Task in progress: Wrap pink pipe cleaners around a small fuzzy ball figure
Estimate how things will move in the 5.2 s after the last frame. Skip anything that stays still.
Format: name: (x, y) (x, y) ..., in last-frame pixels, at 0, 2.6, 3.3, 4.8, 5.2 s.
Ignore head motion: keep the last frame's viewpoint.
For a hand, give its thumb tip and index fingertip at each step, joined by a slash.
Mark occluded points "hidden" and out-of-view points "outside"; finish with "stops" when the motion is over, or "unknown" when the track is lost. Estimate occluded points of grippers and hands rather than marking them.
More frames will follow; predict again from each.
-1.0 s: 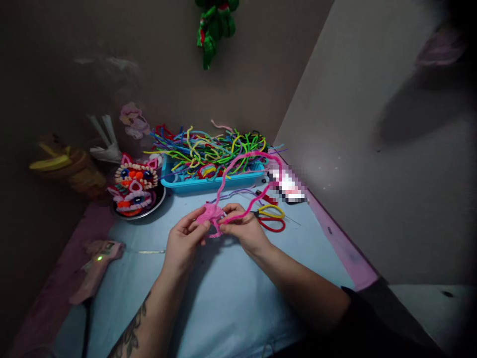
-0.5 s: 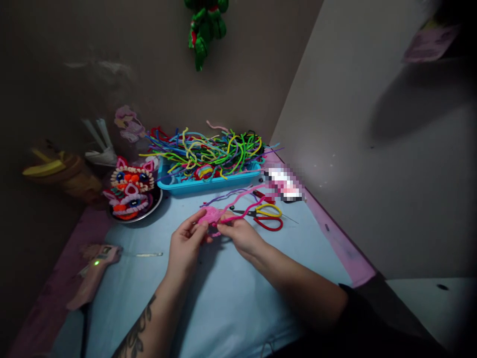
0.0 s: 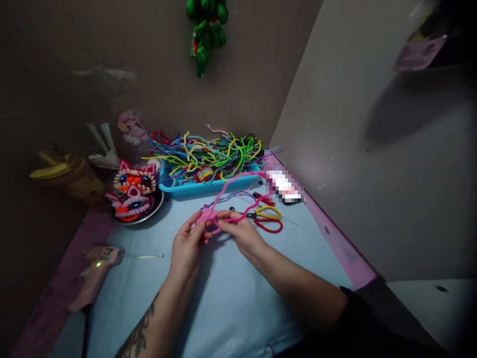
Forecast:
pink pipe cleaner ball figure: (209, 217) (193, 212) (203, 217) (207, 219) (207, 219)
left hand: (208, 221)/(201, 212) (192, 217)/(186, 208) (202, 220)/(196, 212) (204, 221)/(199, 213) (206, 222)/(200, 213)
right hand: (218, 221)/(219, 218) (145, 280)/(136, 271) (220, 220)/(213, 222) (234, 215)/(224, 220) (226, 218)/(220, 221)

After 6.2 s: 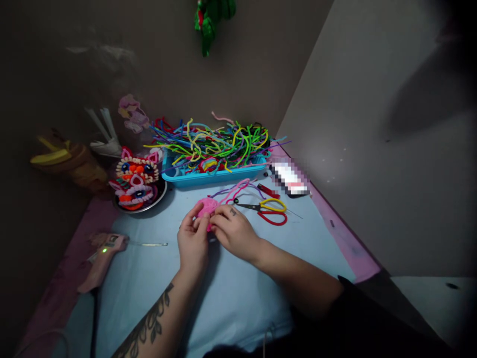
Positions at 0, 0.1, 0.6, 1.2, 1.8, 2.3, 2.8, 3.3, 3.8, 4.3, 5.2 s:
pink pipe cleaner ball figure: (208, 208) (207, 208) (195, 204) (206, 205) (207, 204) (211, 206) (214, 206) (214, 209) (213, 210) (208, 208) (213, 207)
left hand: (210, 212)/(202, 203) (210, 212)/(201, 202) (195, 207)/(187, 200) (208, 211)/(199, 201) (209, 211)/(201, 200) (216, 216)/(205, 202) (212, 212)/(208, 204) (217, 215)/(212, 205) (217, 213)/(209, 206) (214, 213)/(206, 203) (211, 212)/(212, 204)
right hand: (214, 225)/(207, 223) (216, 230)/(206, 231) (241, 242)/(237, 248) (208, 252)/(209, 253) (220, 209)/(217, 211) (223, 207)/(221, 210) (224, 206)/(223, 209) (223, 208)/(221, 211) (222, 211)/(218, 213) (214, 218)/(212, 216) (219, 212)/(215, 216)

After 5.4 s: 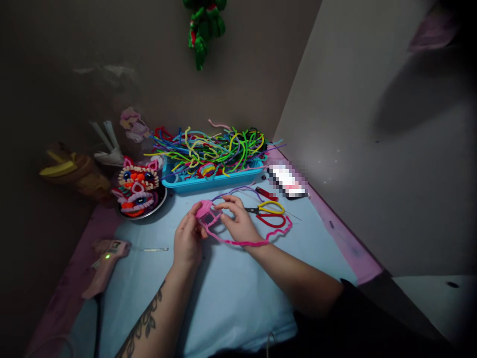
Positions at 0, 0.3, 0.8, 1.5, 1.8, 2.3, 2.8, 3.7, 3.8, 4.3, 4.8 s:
left hand: (196, 212)/(201, 204) (199, 212)/(198, 204) (206, 215)/(203, 204) (214, 220)/(210, 207) (216, 219)/(199, 203) (212, 217)/(196, 202) (214, 218)/(200, 202) (213, 218)/(209, 213) (213, 218)/(209, 212) (214, 218)/(210, 214) (218, 220)/(209, 210)
right hand: (220, 217)/(213, 211) (216, 232)/(209, 232) (211, 224)/(210, 209) (218, 208)/(218, 217) (219, 211)/(221, 219) (220, 209)/(225, 213) (218, 211)/(222, 215) (222, 210)/(225, 215) (222, 209)/(225, 215) (219, 210)/(221, 218) (220, 210)/(221, 219)

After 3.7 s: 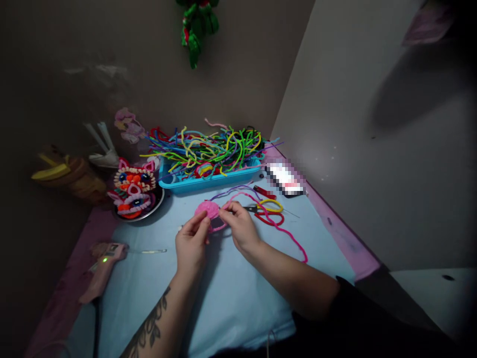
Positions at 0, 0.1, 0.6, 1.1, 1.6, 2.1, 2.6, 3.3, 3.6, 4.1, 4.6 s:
pink pipe cleaner ball figure: (207, 211) (208, 211) (209, 211) (209, 210) (208, 210) (207, 212) (203, 212) (164, 203) (160, 203) (196, 210) (203, 210)
left hand: (211, 218)/(207, 213) (211, 218)/(207, 213) (212, 218)/(208, 214) (216, 220)/(207, 210) (212, 218)/(196, 203) (212, 220)/(206, 213) (206, 216)/(200, 211) (163, 210)/(153, 205) (159, 208)/(149, 205) (194, 214)/(188, 209) (198, 216)/(193, 210)
right hand: (220, 210)/(223, 215) (220, 209)/(223, 215) (217, 210)/(220, 218) (218, 209)/(219, 219) (217, 212)/(219, 222) (215, 213)/(217, 223) (211, 216)/(211, 223) (241, 205)/(243, 208) (239, 205)/(245, 209) (248, 198)/(248, 202) (235, 200)/(235, 204)

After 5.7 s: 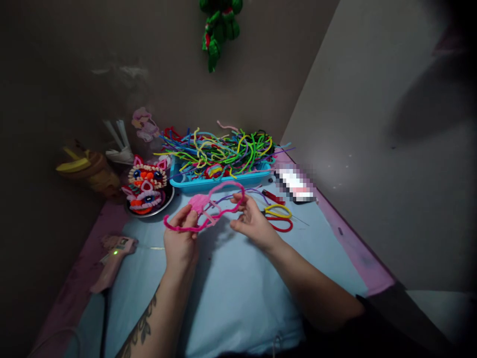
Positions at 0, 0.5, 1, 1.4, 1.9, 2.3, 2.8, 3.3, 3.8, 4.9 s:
pink pipe cleaner ball figure: (200, 205) (209, 213) (201, 209) (211, 211) (207, 212) (212, 212) stops
left hand: (199, 210)/(192, 206) (216, 217)/(209, 211) (206, 212)/(199, 208) (215, 216)/(209, 211) (214, 217)/(209, 213) stops
right hand: (228, 221)/(233, 197) (219, 237)/(209, 239) (219, 257)/(201, 252) (218, 230)/(214, 228) (223, 239)/(214, 241) (227, 215)/(224, 212) (227, 214)/(227, 218) (223, 218)/(223, 218) (223, 217)/(224, 221) (223, 214)/(226, 217)

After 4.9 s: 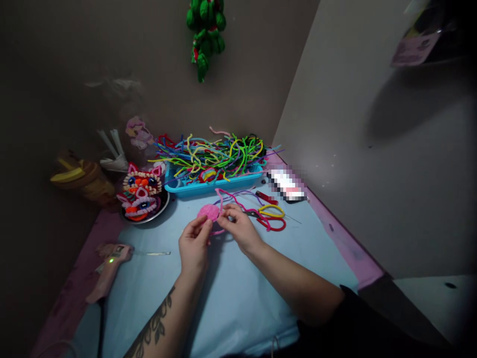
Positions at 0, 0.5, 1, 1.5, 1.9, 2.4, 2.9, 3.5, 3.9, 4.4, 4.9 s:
pink pipe cleaner ball figure: (209, 214) (213, 213) (215, 217) (212, 222) (214, 223) (217, 223) (213, 226) (219, 209) (219, 215) stops
left hand: (212, 220)/(207, 217) (220, 224)/(215, 219) (204, 218)/(198, 207) (217, 228)/(203, 205) (220, 233)/(201, 202) (222, 232)/(201, 202) (207, 223)/(204, 210) (207, 217)/(213, 219) (202, 217)/(206, 220) (201, 214)/(204, 217) (194, 211)/(204, 218)
right hand: (217, 216)/(220, 220) (220, 214)/(218, 214) (223, 219)/(226, 221) (224, 220)/(226, 222) (223, 216)/(226, 222) (226, 213)/(224, 214) (221, 219)/(218, 221) (228, 208)/(224, 207) (223, 215)/(220, 212) (222, 216)/(219, 212) (223, 222)/(217, 216)

